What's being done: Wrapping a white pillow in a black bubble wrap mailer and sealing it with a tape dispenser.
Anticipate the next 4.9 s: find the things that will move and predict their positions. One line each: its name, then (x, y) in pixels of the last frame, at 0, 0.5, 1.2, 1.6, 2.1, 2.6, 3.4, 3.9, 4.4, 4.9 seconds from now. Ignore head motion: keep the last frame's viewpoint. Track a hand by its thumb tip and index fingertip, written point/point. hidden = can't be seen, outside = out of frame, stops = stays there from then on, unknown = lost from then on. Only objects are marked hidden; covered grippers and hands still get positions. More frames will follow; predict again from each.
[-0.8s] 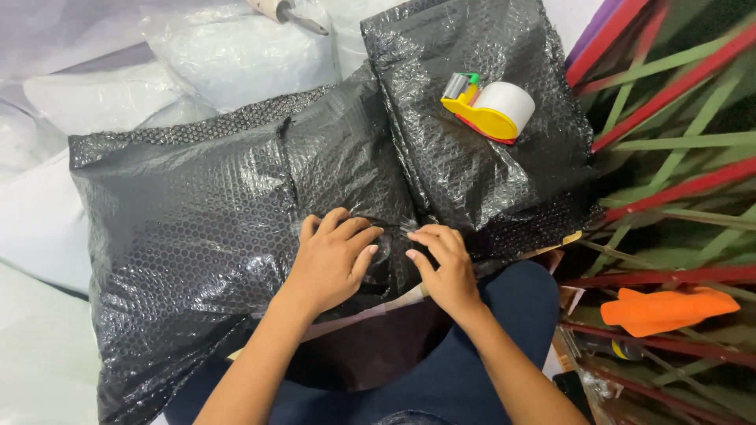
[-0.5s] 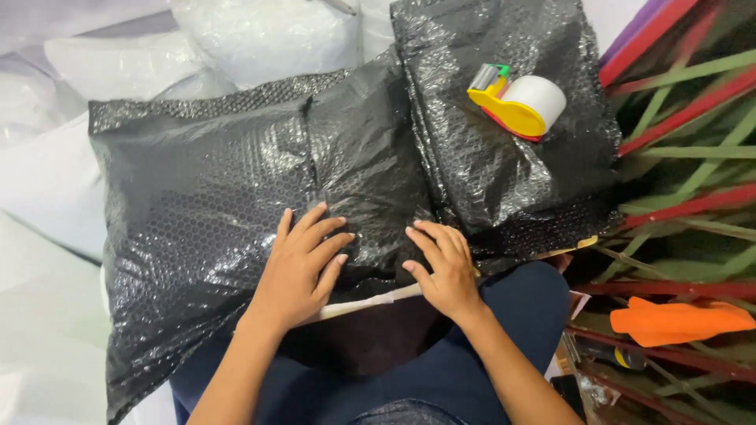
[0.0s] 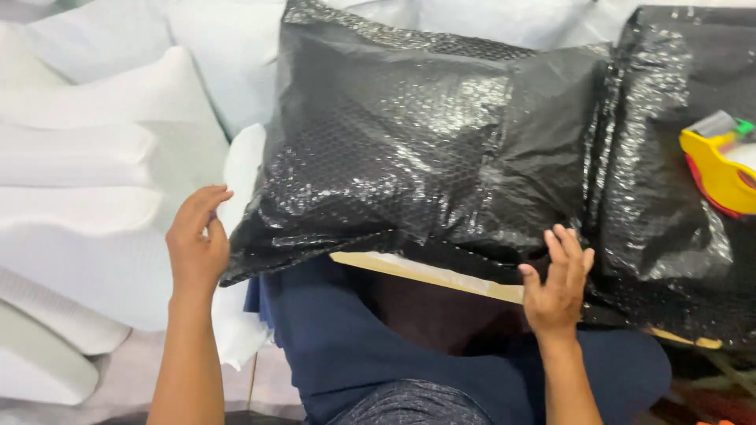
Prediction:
pillow in black bubble wrap mailer: (425, 148) (380, 155) (392, 148) (402, 131) (399, 155) (433, 147) stops
yellow tape dispenser with tape roll: (725, 165) (725, 165) (725, 165) (725, 165) (725, 165) (719, 161) (718, 180) (576, 296) (501, 344) (466, 359)
left hand: (209, 214)/(232, 193) (248, 269)/(247, 262) (254, 190)/(264, 199) (270, 182)/(278, 194) (225, 201)/(243, 198) (286, 204)/(285, 188) (719, 221)/(667, 180) (633, 295)/(629, 253) (544, 358)/(547, 298) (507, 336)/(514, 333)
right hand: (523, 267)/(549, 234) (498, 250)/(515, 231) (308, 228)/(315, 218) (327, 212)/(336, 200) (530, 261)/(539, 255) (721, 191)/outside (734, 212)/outside (727, 329)/(721, 294) (563, 328)/(568, 327) (526, 341)/(528, 347)

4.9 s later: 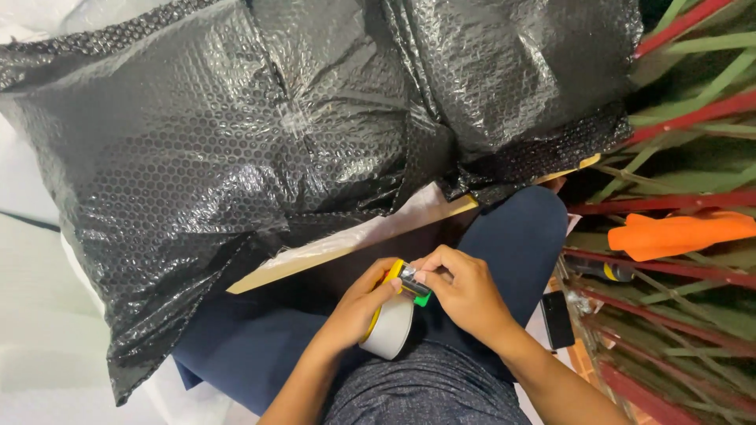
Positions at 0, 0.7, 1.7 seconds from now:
yellow tape dispenser with tape roll: (392, 311) (388, 320) (368, 323)
left hand: (398, 281)/(410, 270) (391, 290)/(405, 277) (371, 292)/(386, 283)

